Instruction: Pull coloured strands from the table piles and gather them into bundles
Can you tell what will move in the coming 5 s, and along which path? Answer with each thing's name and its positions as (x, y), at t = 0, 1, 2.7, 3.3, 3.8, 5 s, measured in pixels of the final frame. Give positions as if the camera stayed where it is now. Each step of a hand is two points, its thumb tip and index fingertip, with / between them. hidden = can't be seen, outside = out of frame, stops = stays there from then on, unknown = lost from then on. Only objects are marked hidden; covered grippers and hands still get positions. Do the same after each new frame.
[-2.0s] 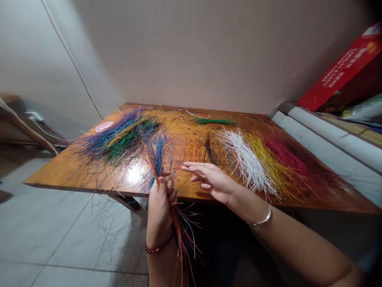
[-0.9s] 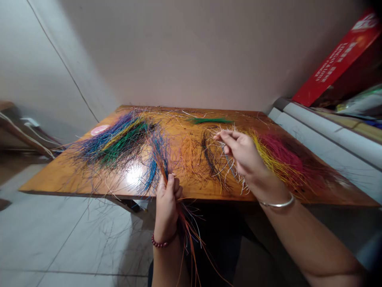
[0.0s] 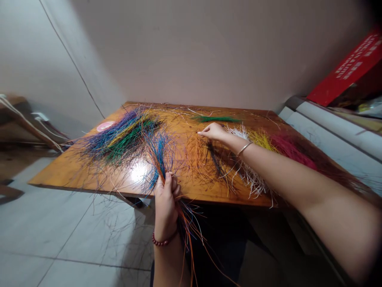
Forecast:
bundle of mixed blue and orange strands: (168, 188) (170, 188) (182, 179) (184, 185) stops
left hand: (172, 172)/(170, 181) (173, 172)/(173, 176) (190, 167)/(187, 168) (190, 171)/(191, 172) (189, 171)/(190, 173) (186, 170)/(189, 174)
right hand: (197, 135)/(201, 139) (221, 124)/(219, 126) (206, 142)/(202, 140) (192, 158)/(193, 160) (188, 153)/(188, 152) (200, 147)/(200, 147)

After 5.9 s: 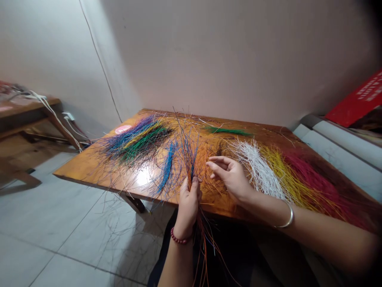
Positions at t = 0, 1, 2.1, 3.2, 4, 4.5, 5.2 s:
bundle of mixed blue and orange strands: (191, 191) (192, 193) (186, 193) (167, 196) (185, 196) stops
thin purple strand: hidden hidden (204, 176) (181, 159) hidden hidden hidden
left hand: (197, 177)/(198, 182) (198, 177)/(199, 182) (189, 178)/(192, 185) (169, 179)/(174, 188) (190, 179)/(193, 187) (190, 178)/(194, 186) (193, 179)/(195, 186)
right hand: (209, 164)/(209, 160) (210, 159)/(210, 162) (213, 169)/(214, 174) (183, 147)/(182, 152) (187, 168)/(187, 170) (193, 168)/(190, 169) (196, 166)/(194, 167)

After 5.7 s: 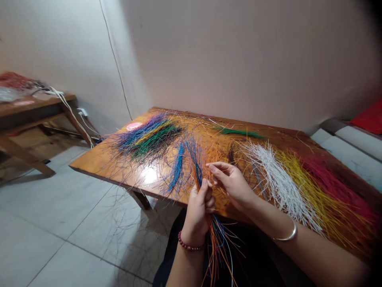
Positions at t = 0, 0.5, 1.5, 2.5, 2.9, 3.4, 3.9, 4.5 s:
bundle of mixed blue and orange strands: (203, 195) (202, 196) (202, 194) (206, 194) (197, 193) (177, 197) (185, 195) (202, 195)
few orange strands: hidden hidden hidden (212, 175) (236, 165) (225, 174) (217, 168) hidden
left hand: (207, 178)/(210, 187) (207, 178)/(209, 188) (208, 178)/(210, 185) (212, 182)/(214, 190) (201, 178)/(203, 187) (180, 180)/(183, 189) (189, 178)/(194, 186) (212, 183)/(215, 189)
right hand: (209, 168)/(207, 168) (208, 173)/(208, 173) (206, 176)/(207, 177) (214, 171)/(221, 186) (260, 145)/(273, 163) (229, 156)/(243, 161) (215, 146)/(224, 154) (207, 176)/(206, 170)

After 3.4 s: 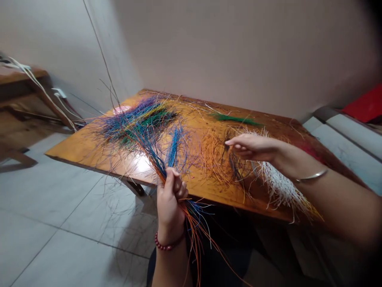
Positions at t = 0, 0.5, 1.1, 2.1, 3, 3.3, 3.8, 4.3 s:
bundle of mixed blue and orange strands: (171, 187) (179, 184) (197, 183) (202, 182) (204, 183) (204, 184) (203, 181) (202, 180)
few orange strands: (221, 161) (213, 155) hidden hidden hidden hidden hidden hidden
thin white strand: hidden hidden hidden hidden hidden hidden (216, 171) (354, 174)
left hand: (173, 169)/(177, 178) (184, 166)/(188, 174) (208, 171)/(210, 177) (204, 166)/(208, 174) (208, 167)/(212, 177) (207, 166)/(212, 176) (205, 166)/(208, 176) (203, 164)/(208, 175)
right hand: (226, 143)/(240, 148) (211, 132)/(220, 140) (203, 164)/(202, 158) (213, 157)/(210, 158) (213, 161)/(212, 163) (216, 162)/(215, 166) (226, 164)/(223, 169) (334, 145)/(326, 151)

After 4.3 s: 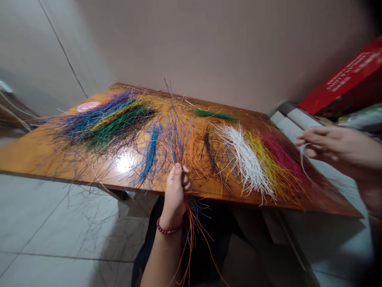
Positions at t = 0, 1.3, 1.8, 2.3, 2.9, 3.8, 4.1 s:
thin white strand: (303, 159) (245, 140) hidden hidden hidden hidden hidden
right hand: (289, 136)/(284, 142) (248, 131)/(246, 131) unknown

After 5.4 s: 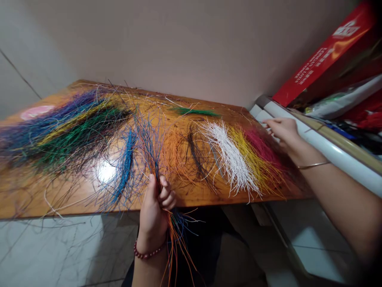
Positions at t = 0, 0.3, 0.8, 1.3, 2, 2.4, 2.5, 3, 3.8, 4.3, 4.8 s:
bundle of mixed blue and orange strands: (159, 190) (158, 190) (157, 190) (161, 187) (182, 185) (183, 188) (182, 189) (172, 192) (166, 187) (177, 185) (185, 183)
thin green strand: (263, 129) (264, 101) (189, 110) hidden hidden hidden hidden hidden hidden hidden hidden
left hand: (154, 175)/(165, 185) (154, 176)/(164, 187) (153, 175)/(164, 187) (161, 174)/(168, 183) (194, 178)/(189, 185) (195, 176)/(189, 185) (192, 175)/(185, 185) (178, 172)/(170, 183) (167, 174)/(169, 182) (188, 169)/(181, 176) (194, 173)/(187, 180)
right hand: (263, 121)/(262, 124) (275, 89)/(268, 90) (195, 104)/(193, 103) (210, 106)/(205, 113) (207, 153)/(200, 160) (212, 150)/(207, 158) (219, 136)/(212, 147) (248, 111)/(239, 116) (210, 93)/(207, 97) (214, 147)/(202, 143) (217, 139)/(207, 140)

